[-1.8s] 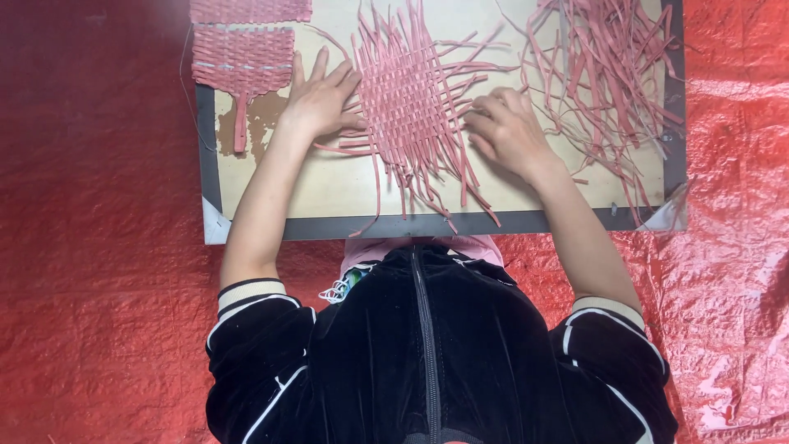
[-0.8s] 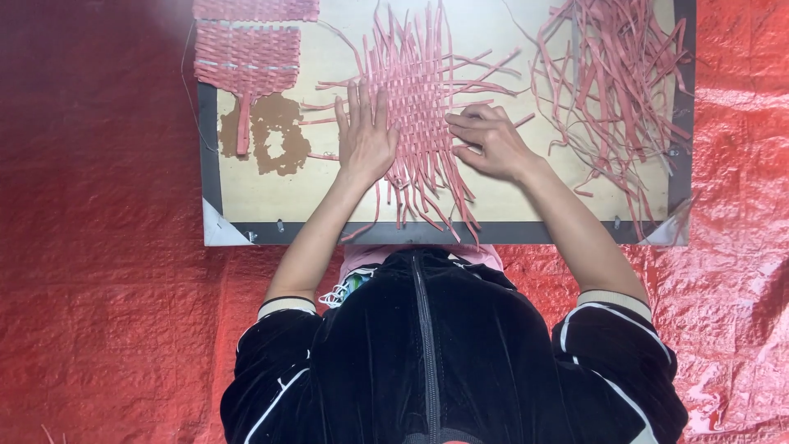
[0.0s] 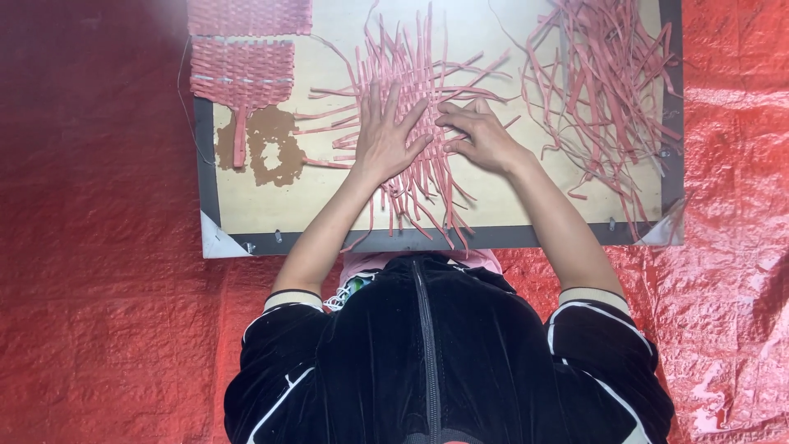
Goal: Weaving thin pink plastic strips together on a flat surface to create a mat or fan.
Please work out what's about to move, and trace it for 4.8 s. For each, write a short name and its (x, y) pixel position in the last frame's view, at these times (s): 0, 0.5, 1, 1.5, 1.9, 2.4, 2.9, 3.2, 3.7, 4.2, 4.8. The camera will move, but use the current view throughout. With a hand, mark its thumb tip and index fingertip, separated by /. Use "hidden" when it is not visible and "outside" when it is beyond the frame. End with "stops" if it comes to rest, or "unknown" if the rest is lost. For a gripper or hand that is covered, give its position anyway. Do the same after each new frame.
left hand: (431, 134)/(424, 99) (432, 135)/(444, 109) (432, 135)/(445, 110) (433, 137)/(442, 111) (412, 114)/(399, 81) (396, 96)/(377, 73) (396, 94)/(383, 77) (392, 89)/(380, 84) (377, 97)/(379, 83) (375, 94)/(379, 80) (368, 98)/(370, 82)
right hand: (447, 150)/(438, 123) (440, 151)/(446, 122) (446, 151)/(441, 109) (450, 147)/(434, 78) (448, 151)/(431, 70) (410, 100)/(423, 69) (410, 85)/(416, 77) (409, 92)/(412, 83) (434, 84)/(422, 74) stops

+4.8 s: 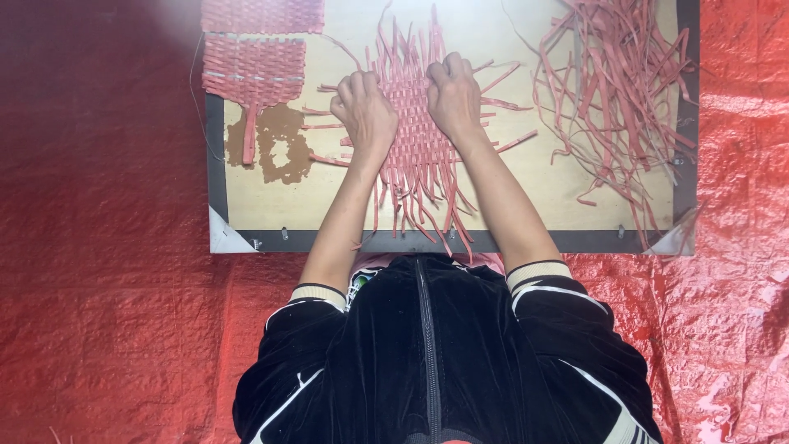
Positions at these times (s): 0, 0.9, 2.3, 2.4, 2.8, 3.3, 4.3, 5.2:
left hand: (377, 98)/(379, 82) (381, 97)/(370, 82) (385, 95)/(387, 79) (384, 95)/(386, 80) (383, 97)/(387, 83) (376, 100)/(378, 79) (366, 177)/(361, 115) (373, 177)/(364, 115)
right hand: (439, 82)/(432, 76) (433, 81)/(423, 78) (427, 83)/(428, 74) (427, 82)/(428, 78) (428, 84)/(430, 81) (437, 90)/(434, 90) (456, 167)/(449, 137) (449, 156)/(452, 133)

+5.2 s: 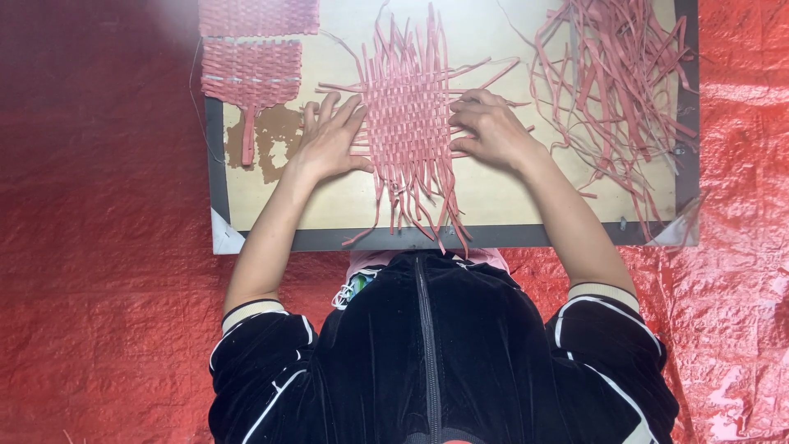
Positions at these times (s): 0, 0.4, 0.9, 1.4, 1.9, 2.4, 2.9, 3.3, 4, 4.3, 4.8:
left hand: (374, 172)/(363, 111) (418, 131)/(397, 89) (422, 134)/(401, 90) (422, 137)/(400, 93) (421, 139)/(401, 96) (419, 139)/(403, 103) (373, 122)/(368, 113) (429, 133)/(414, 89) (451, 160)/(445, 99) (448, 159)/(449, 101) (453, 158)/(448, 106)
right hand: (449, 149)/(451, 126) (453, 150)/(454, 131) (454, 147)/(443, 117) (456, 143)/(449, 111) (456, 147)/(451, 109) (455, 148)/(444, 103) (451, 147)/(450, 122) (449, 148)/(449, 121) (460, 87)/(464, 79) (467, 93)/(466, 89) (463, 71)/(465, 63)

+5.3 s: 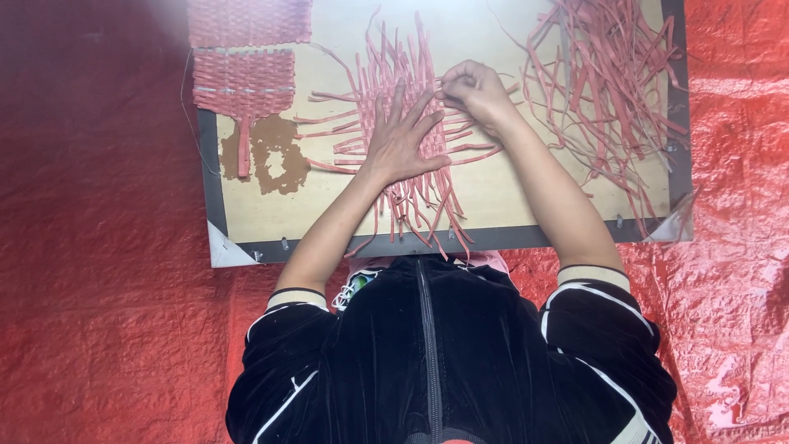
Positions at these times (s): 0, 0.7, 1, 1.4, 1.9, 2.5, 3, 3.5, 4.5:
left hand: (449, 163)/(442, 113) (452, 161)/(443, 113) (454, 163)/(444, 112) (446, 161)/(439, 119) (448, 147)/(439, 117) (443, 150)/(437, 115) stops
right hand: (447, 88)/(445, 82) (451, 109)/(445, 95) (453, 109)/(445, 98) (460, 143)/(455, 129) (451, 168)/(445, 155) (454, 119)/(451, 107) (448, 120)/(450, 109) (455, 117)/(454, 109) (455, 89)/(455, 86)

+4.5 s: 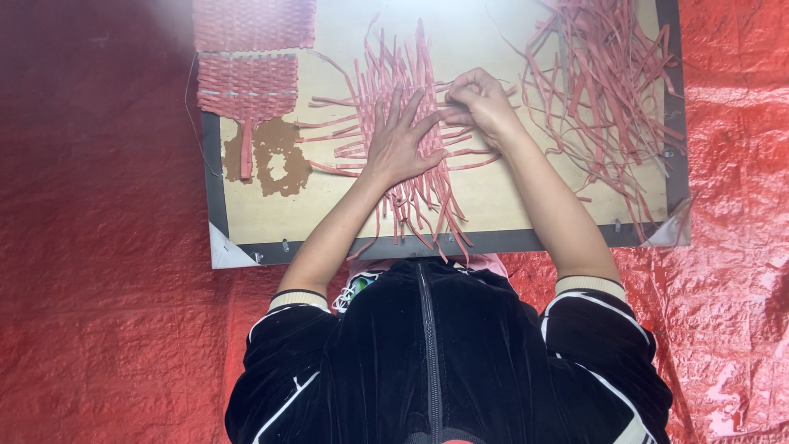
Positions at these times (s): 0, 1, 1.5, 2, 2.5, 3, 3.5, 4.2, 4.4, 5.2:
left hand: (443, 155)/(441, 113) (442, 153)/(440, 113) (440, 152)/(435, 111) (436, 149)/(430, 112) (431, 161)/(422, 150) (361, 120)/(359, 99) (369, 122)/(366, 103) (388, 138)/(389, 134) (390, 142)/(392, 135) (402, 145)/(400, 139)
right hand: (453, 89)/(453, 86) (432, 83)/(431, 76) (446, 105)/(431, 91) (430, 112)/(427, 91) (431, 113)/(429, 91) (434, 111)/(432, 94) (431, 110)/(432, 99) (430, 108)/(431, 95) (436, 109)/(433, 91) (429, 150)/(418, 137)

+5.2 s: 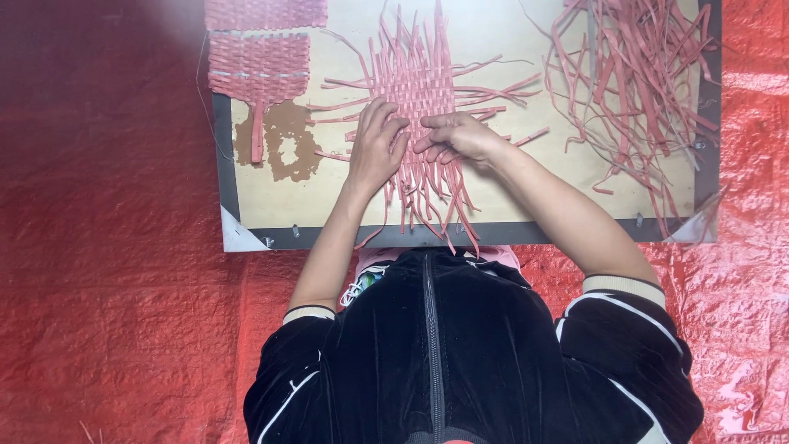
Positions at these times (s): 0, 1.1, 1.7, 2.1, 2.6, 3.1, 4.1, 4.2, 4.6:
left hand: (408, 131)/(406, 124) (413, 137)/(412, 127) (418, 155)/(413, 126) (418, 158)/(412, 126) (419, 161)/(413, 127) (418, 159)/(411, 124) (419, 163)/(410, 125) (420, 162)/(410, 125) (418, 155)/(409, 124)
right hand: (436, 136)/(425, 121) (442, 135)/(429, 126) (444, 140)/(430, 126) (449, 142)/(436, 131) (450, 135)/(434, 130) (450, 133)/(435, 128) (445, 109)/(438, 100) (444, 109)/(436, 100) (438, 105)/(433, 92)

